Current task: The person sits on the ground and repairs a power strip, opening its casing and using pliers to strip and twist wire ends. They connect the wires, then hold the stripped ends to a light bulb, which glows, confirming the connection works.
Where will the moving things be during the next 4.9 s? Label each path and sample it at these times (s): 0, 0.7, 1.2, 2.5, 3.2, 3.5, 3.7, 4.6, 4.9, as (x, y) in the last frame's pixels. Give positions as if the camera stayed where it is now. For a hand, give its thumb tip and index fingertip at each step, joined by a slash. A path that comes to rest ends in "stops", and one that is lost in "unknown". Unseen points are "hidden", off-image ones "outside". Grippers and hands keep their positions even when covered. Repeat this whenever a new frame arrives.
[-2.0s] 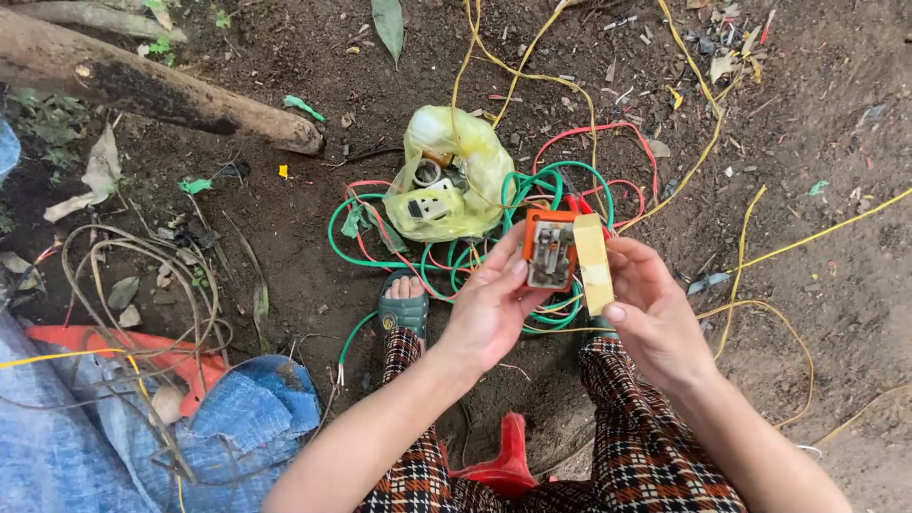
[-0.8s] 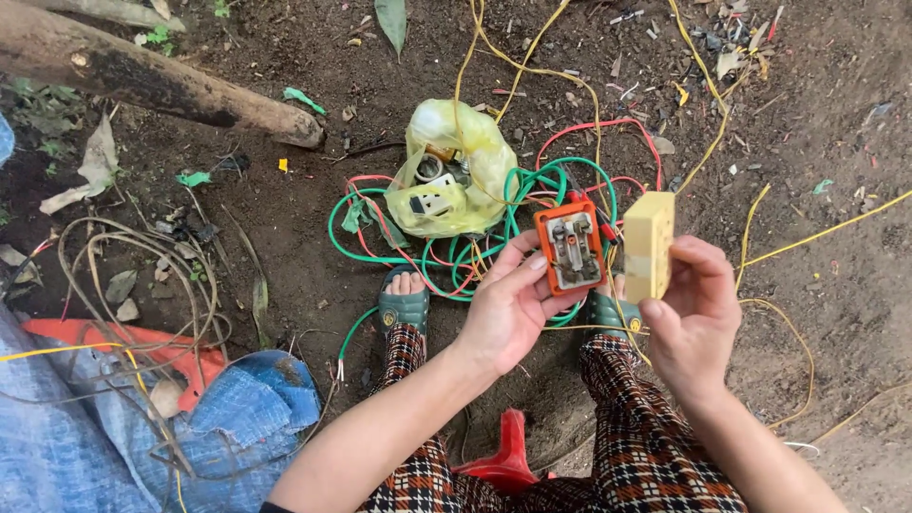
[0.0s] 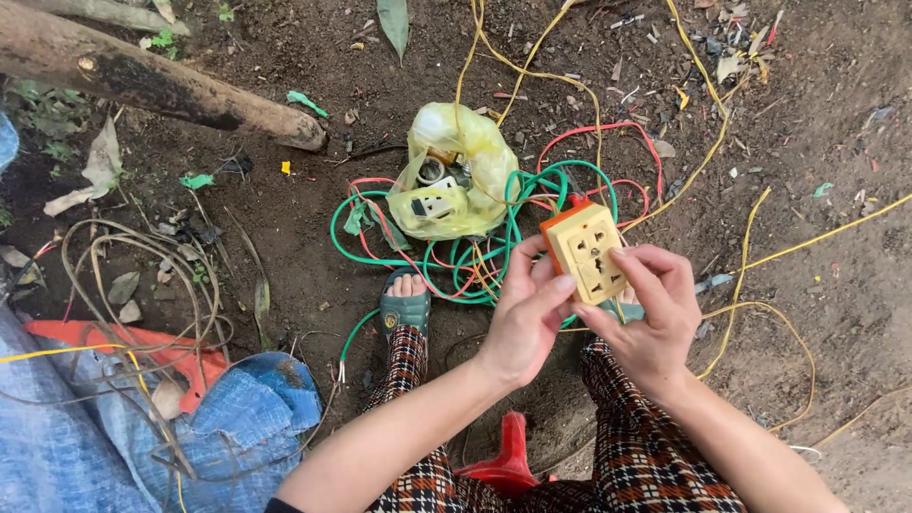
cream socket cover: (591, 254) (590, 265) (605, 288) (597, 294) (578, 315) (567, 308) (562, 307) (473, 249) (451, 245)
orange socket base: (559, 232) (557, 245) (575, 270) (567, 281) (565, 292) (550, 287) (543, 286) (503, 259) hidden
left hand: (569, 280)/(560, 244) (585, 291)/(559, 246) (571, 286)/(574, 263) (597, 340)/(576, 258) (572, 347)/(578, 274) (566, 349)/(561, 266) (562, 344)/(557, 273) (472, 269)/(473, 234) (456, 269)/(449, 224)
right hand: (575, 302)/(619, 248) (573, 321)/(611, 241) (590, 327)/(618, 245) (567, 333)/(613, 248) (605, 297)/(593, 272) (586, 282)/(576, 269) (577, 277)/(571, 262) (623, 205)/(628, 188) (607, 247)/(611, 239)

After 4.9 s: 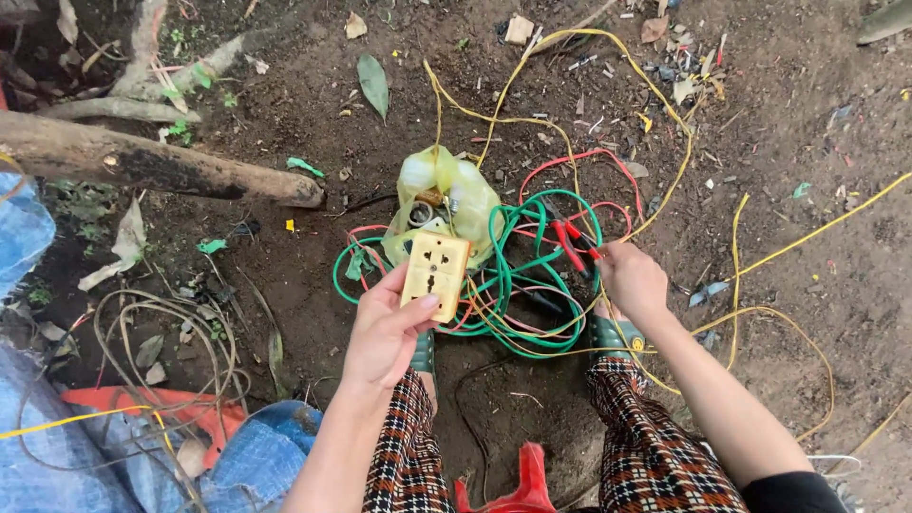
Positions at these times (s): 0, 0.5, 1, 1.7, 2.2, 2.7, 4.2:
cream socket cover: (435, 276) (450, 279) (450, 285) (490, 297) (490, 293) (490, 293) (481, 288)
black-handled screwdriver: (542, 299) (540, 292) (574, 279) (421, 318) (426, 318) (448, 323) (472, 318)
left hand: (439, 298)/(432, 258) (454, 301)/(444, 255) (459, 306)/(443, 258) (496, 325)/(474, 272) (495, 323)/(472, 270) (495, 322)/(469, 266) (482, 309)/(460, 264)
right hand: (598, 265)/(600, 257) (552, 307)/(555, 304) (596, 292)/(590, 265) (578, 349)/(573, 310) (579, 350)/(576, 311) (577, 351)/(582, 322) (553, 336)/(557, 307)

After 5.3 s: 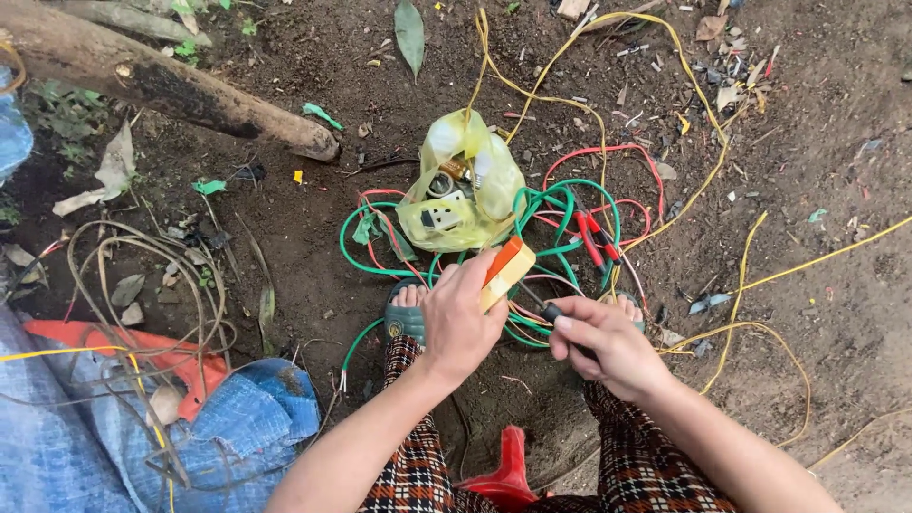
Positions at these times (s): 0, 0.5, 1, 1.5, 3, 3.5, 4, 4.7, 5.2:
black-handled screwdriver: (556, 316) (558, 320) (556, 315) (560, 323) (544, 307) stops
left hand: (500, 293)/(497, 252) (497, 288)/(494, 250) (504, 290)/(502, 251) (507, 287)/(508, 250) (512, 298)/(495, 255) (501, 290)/(495, 250) (500, 284)/(495, 248) (510, 283)/(507, 246) (513, 297)/(515, 259)
right hand: (561, 318)/(539, 307) (564, 306)/(534, 296) (555, 312)/(533, 300) (558, 295)/(552, 335) (584, 338)/(552, 294) (548, 321)/(532, 294) (543, 314)/(532, 290) (552, 313)/(536, 291) (543, 326)/(538, 293)

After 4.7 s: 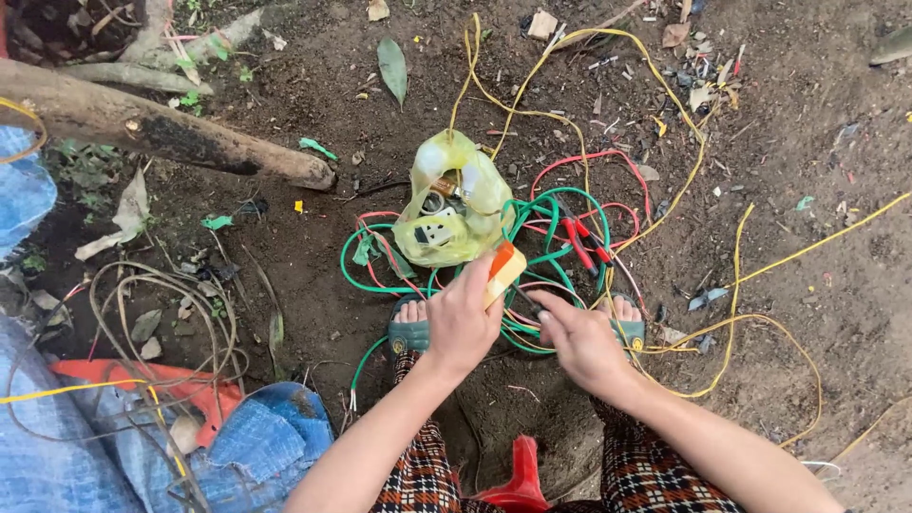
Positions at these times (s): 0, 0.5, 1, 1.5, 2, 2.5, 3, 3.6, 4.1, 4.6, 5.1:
cream socket cover: (506, 276) (514, 286) (502, 285) (487, 262) (550, 267) (558, 280) (551, 283) (552, 288) (553, 298) (532, 301) (364, 197)
orange socket base: (499, 261) (509, 271) (496, 270) (460, 255) (530, 265) (539, 279) (532, 281) (524, 281) (526, 286) (535, 264) (390, 148)
black-handled screwdriver: (539, 309) (534, 311) (528, 319) (594, 282) (574, 287) (586, 296) (581, 296) (596, 292) (596, 298) (598, 300) (640, 288)
left hand: (500, 290)/(494, 255) (505, 304)/(504, 267) (493, 303)/(490, 266) (498, 278)/(480, 234) (529, 295)/(524, 244) (544, 317)/(527, 269) (544, 321)/(536, 276) (516, 309)/(539, 299) (518, 318)/(541, 294) (526, 332)/(523, 265) (355, 252)/(351, 160)
right hand: (545, 317)/(528, 297) (536, 329)/(529, 298) (531, 318)/(515, 298) (572, 302)/(572, 273) (531, 310)/(559, 274) (551, 304)/(558, 271) (550, 309)/(560, 275) (540, 335)/(584, 242) (541, 340)/(589, 253) (545, 339)/(589, 256) (604, 292)/(627, 242)

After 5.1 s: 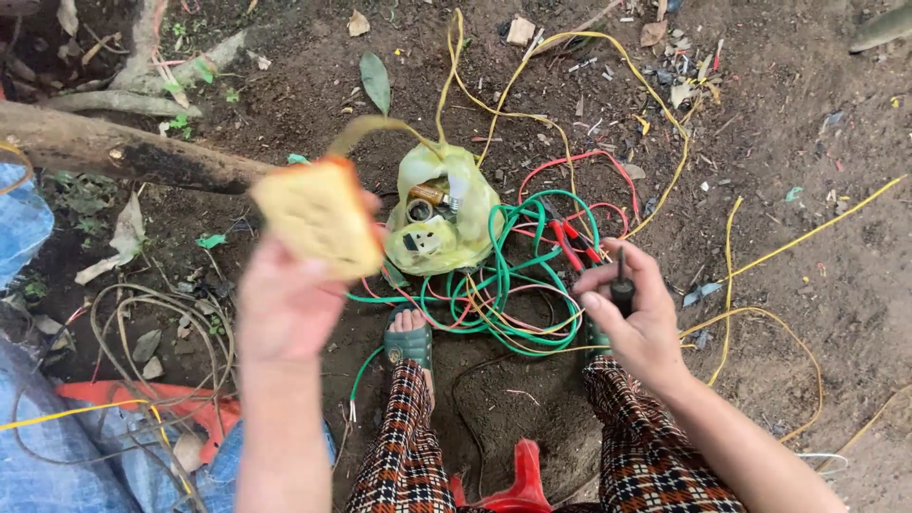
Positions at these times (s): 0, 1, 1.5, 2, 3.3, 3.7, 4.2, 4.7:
cream socket cover: (318, 221) (328, 328) (253, 344) (295, 345) (315, 339) stops
orange socket base: (343, 171) (274, 303) (262, 326) hidden (323, 332) stops
black-handled screwdriver: (621, 289) (607, 282) (592, 296) (604, 290) (623, 267) (668, 258) (818, 301) (831, 298)
long yellow wire: (563, 133) (563, 133) (563, 133) (563, 133) (581, 224) (632, 215) (735, 163) (663, 203)
left hand: (328, 270)/(324, 178) (325, 331)/(318, 314) (242, 349)/(243, 339) (291, 343)/(283, 340) (439, 304)/(437, 277) (429, 296)/(424, 269) (422, 293)/(423, 267) (448, 248)/(400, 198)
right hand: (587, 296)/(607, 244) (593, 303)/(591, 283) (577, 312)/(572, 295) (580, 312)/(582, 294) (605, 275)/(607, 273) (642, 257)/(644, 257) (821, 257)/(824, 260) (760, 285)/(764, 269)

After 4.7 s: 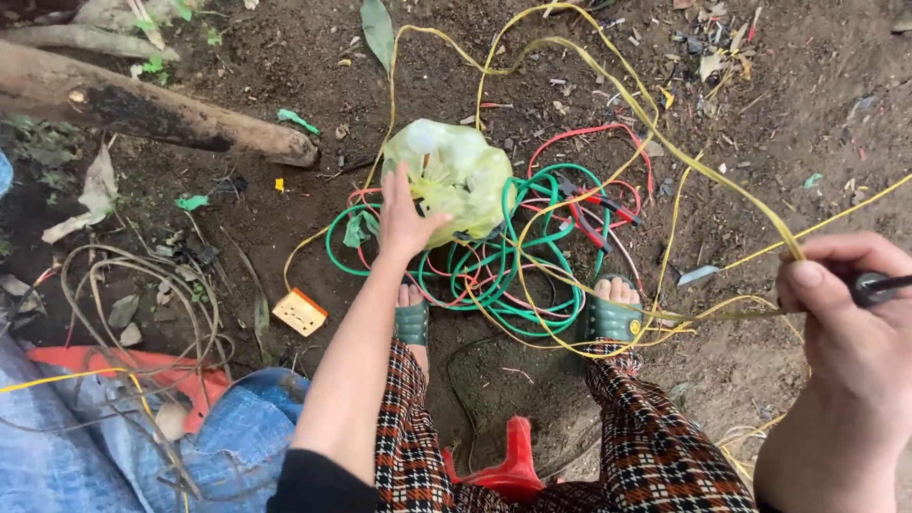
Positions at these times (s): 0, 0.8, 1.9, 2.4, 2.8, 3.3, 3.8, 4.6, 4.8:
black-handled screwdriver: (875, 286) hidden hidden hidden hidden outside (633, 293) (617, 329) (669, 417)
yellow plastic bag of electrical parts: (446, 181) (394, 104) (296, 74) (451, 68) (455, 78) stops
long yellow wire: (712, 174) hidden hidden hidden hidden (557, 374) (454, 369) (568, 245) (574, 289)
left hand: (451, 215)/(402, 158) (396, 160)/(402, 139) (196, 42)/(187, 36) (412, 110)/(418, 94) (533, 188)/(523, 119) (248, 272)/(257, 239) (88, 382)/(76, 361) (483, 347)/(493, 307) (611, 382)/(629, 344)

